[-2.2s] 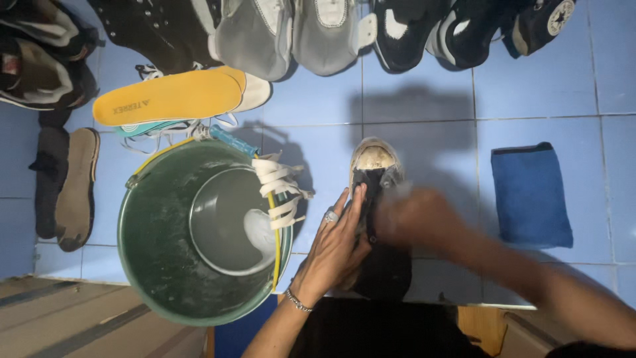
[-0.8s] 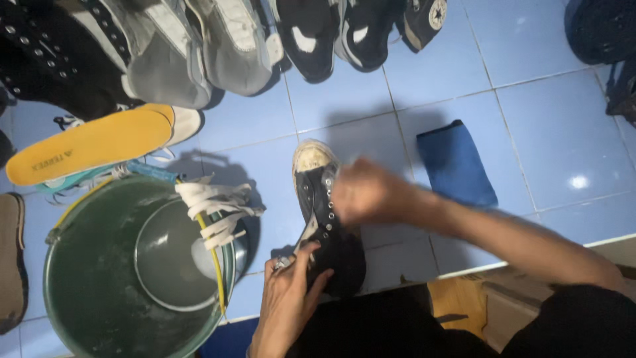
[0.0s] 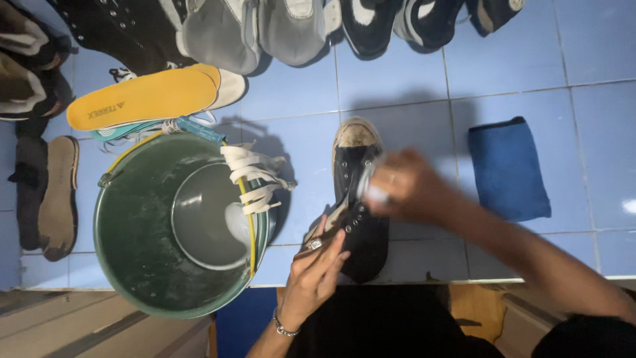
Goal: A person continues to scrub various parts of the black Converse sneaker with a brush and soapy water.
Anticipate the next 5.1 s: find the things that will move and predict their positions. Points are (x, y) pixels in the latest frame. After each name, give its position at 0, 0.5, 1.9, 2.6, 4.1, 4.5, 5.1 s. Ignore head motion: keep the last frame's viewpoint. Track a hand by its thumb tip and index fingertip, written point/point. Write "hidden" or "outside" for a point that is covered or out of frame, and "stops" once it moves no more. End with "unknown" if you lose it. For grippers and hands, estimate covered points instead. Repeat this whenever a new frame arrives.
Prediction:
black Converse high-top sneaker: (358, 204) (354, 206) (350, 182) (339, 183) (353, 189) (361, 181) (368, 180)
white scrub brush: (370, 185) (376, 173) (378, 250) (374, 165) (431, 235) hidden hidden
left hand: (345, 261)/(343, 237) (335, 265)/(326, 240) (335, 225)/(327, 195) (338, 241)/(307, 197) (347, 260)/(322, 200) (317, 241)/(321, 208) (318, 248)/(332, 226)
right hand: (365, 201)/(373, 188) (369, 192)/(385, 183) (371, 292)/(385, 281) (368, 172)/(378, 175) (406, 251)/(400, 245) (413, 250)/(416, 245) (413, 249)/(425, 245)

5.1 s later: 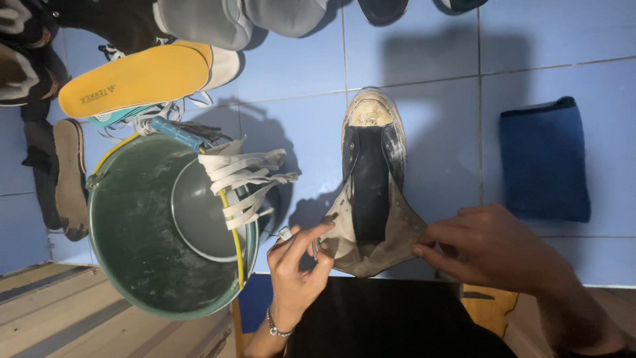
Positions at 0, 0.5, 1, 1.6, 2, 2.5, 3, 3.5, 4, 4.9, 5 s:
black Converse high-top sneaker: (373, 184) (372, 187) (363, 195) (351, 195) (357, 192) (352, 190) (362, 195) (366, 196) (363, 194) (365, 181) (370, 175)
white scrub brush: hidden hidden (442, 166) (342, 112) (341, 84) (403, 111) (413, 166) (414, 211) (400, 197) (484, 100) (499, 133)
left hand: (316, 254)/(331, 233) (333, 247)/(323, 211) (304, 244)/(353, 196) (343, 248)/(369, 202) (355, 246)/(372, 210) (353, 311)/(343, 211) (362, 305)/(343, 214) (365, 270)/(340, 209) (347, 251)/(324, 206) (330, 233)/(285, 202) (332, 232)/(284, 198)
right hand: (420, 261)/(434, 257) (418, 257)/(436, 255) (441, 195)/(437, 155) (339, 134)/(343, 117) (335, 102)/(337, 75) (392, 112)/(398, 96) (405, 172)/(410, 153) (397, 222)/(397, 216) (384, 205)/(393, 200) (445, 142)/(446, 133) (459, 178)/(463, 167)

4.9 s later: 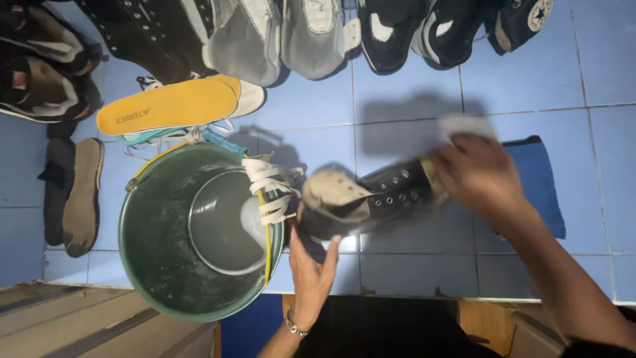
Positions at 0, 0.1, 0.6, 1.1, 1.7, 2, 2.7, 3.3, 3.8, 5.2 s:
black Converse high-top sneaker: (370, 197) (374, 192) (375, 209) (372, 209) (374, 193) (377, 188) (379, 179) (383, 199) (388, 204) (388, 197)
white scrub brush: (467, 131) (480, 159) (425, 228) (386, 229) hidden hidden hidden (412, 225) (430, 209) (443, 201)
left hand: (338, 244)/(297, 215) (341, 241)/(298, 210) (382, 203)/(366, 159) (369, 294)/(307, 219) (361, 269)/(304, 222) (359, 269)/(302, 217) (364, 263)/(311, 213) (383, 234)/(352, 223) (367, 193)/(364, 201) (365, 211)/(362, 192)
right hand: (437, 165)/(437, 158) (450, 197)/(453, 188) (416, 252)/(418, 223) (371, 251)/(372, 226) (342, 216)/(339, 195) (365, 222)/(371, 219) (348, 264)/(350, 251) (393, 238)/(396, 191) (411, 211)/(421, 208) (424, 209)/(428, 200)

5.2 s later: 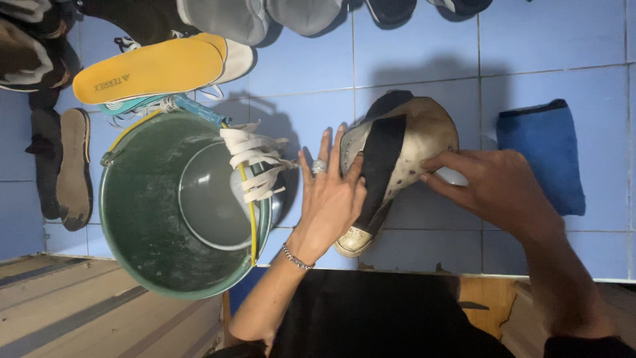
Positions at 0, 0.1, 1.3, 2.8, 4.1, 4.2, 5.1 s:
black Converse high-top sneaker: (390, 171) (390, 171) (398, 156) (383, 161) (388, 163) (395, 154) (399, 168)
white scrub brush: (450, 176) (451, 176) (455, 163) (386, 183) (396, 164) (374, 198) (377, 195)
left hand: (363, 186)/(362, 165) (370, 186)/(363, 162) (369, 188)/(364, 181) (378, 163)/(358, 177) (379, 160)/(367, 179) (381, 162)/(365, 180) (380, 167)/(358, 185)
right hand: (428, 185)/(434, 174) (427, 183)/(432, 175) (434, 174)/(431, 162) (373, 211)/(382, 201) (376, 182)/(384, 168) (370, 236)/(378, 242) (359, 245)/(370, 241)

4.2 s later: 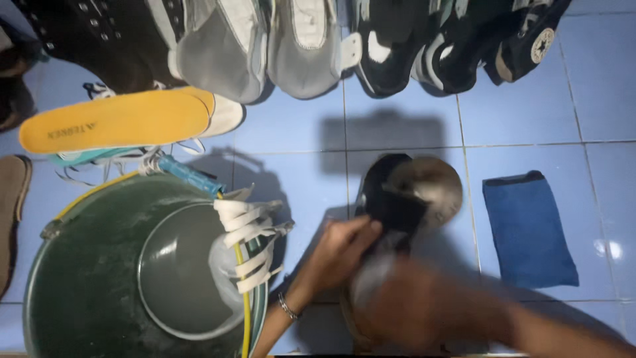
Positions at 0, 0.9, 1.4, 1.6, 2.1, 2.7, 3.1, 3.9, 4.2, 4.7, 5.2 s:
black Converse high-top sneaker: (393, 224) (399, 240) (384, 257) (397, 232) (406, 228) (379, 269) (409, 241) (390, 275) (388, 274) (381, 281) (369, 267)
white scrub brush: (376, 275) (383, 274) (409, 236) (385, 263) (394, 259) (416, 228) (384, 279) (527, 263) (492, 278) hidden hidden
left hand: (378, 233)/(361, 252) (379, 238)/(355, 258) (372, 231)/(371, 257) (379, 239)/(369, 261) (377, 245)/(385, 252) (358, 243)/(377, 240) (374, 246)/(406, 255) (360, 218)/(380, 211) (428, 259)/(414, 195) (347, 248)/(360, 216) (346, 223)/(338, 196)
right hand: (376, 324)/(383, 329) (367, 340)/(377, 331) (382, 265)/(409, 255) (366, 326)/(376, 308) (367, 314)/(391, 305) (395, 248)/(423, 248) (346, 334)/(380, 332) (506, 232)/(519, 208) (470, 244)/(485, 264) (428, 217)/(446, 215) (395, 232)/(402, 208)

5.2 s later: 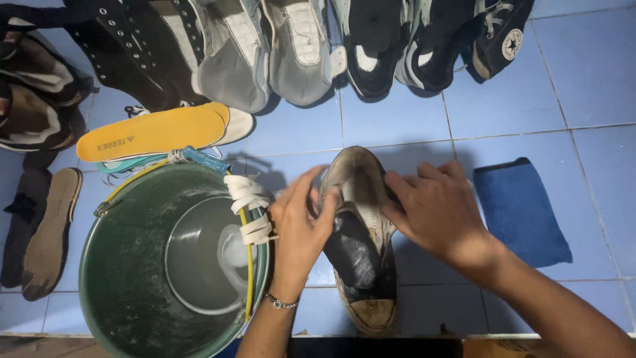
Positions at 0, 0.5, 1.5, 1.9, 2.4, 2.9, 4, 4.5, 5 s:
black Converse high-top sneaker: (362, 239) (361, 238) (369, 230) (381, 228) (370, 231) (368, 232) (349, 239) (354, 234) (362, 249)
white scrub brush: hidden hidden (421, 230) (518, 242) (468, 289) (458, 262) (369, 261) (354, 284) (367, 313)
left hand: (336, 196)/(328, 174) (332, 179)/(334, 172) (389, 326)/(340, 262) (325, 268)/(300, 237) (332, 221)/(327, 185) (352, 290)/(344, 303) (355, 231)/(337, 261) (348, 242)/(334, 270) (365, 258)/(336, 280)
right hand: (387, 211)/(392, 190) (395, 200)/(404, 189) (408, 208)/(416, 184) (491, 211)/(484, 222) (446, 292)/(440, 298) (446, 268)/(449, 260) (367, 312)/(384, 304) (464, 300)/(429, 282) (375, 357)/outside

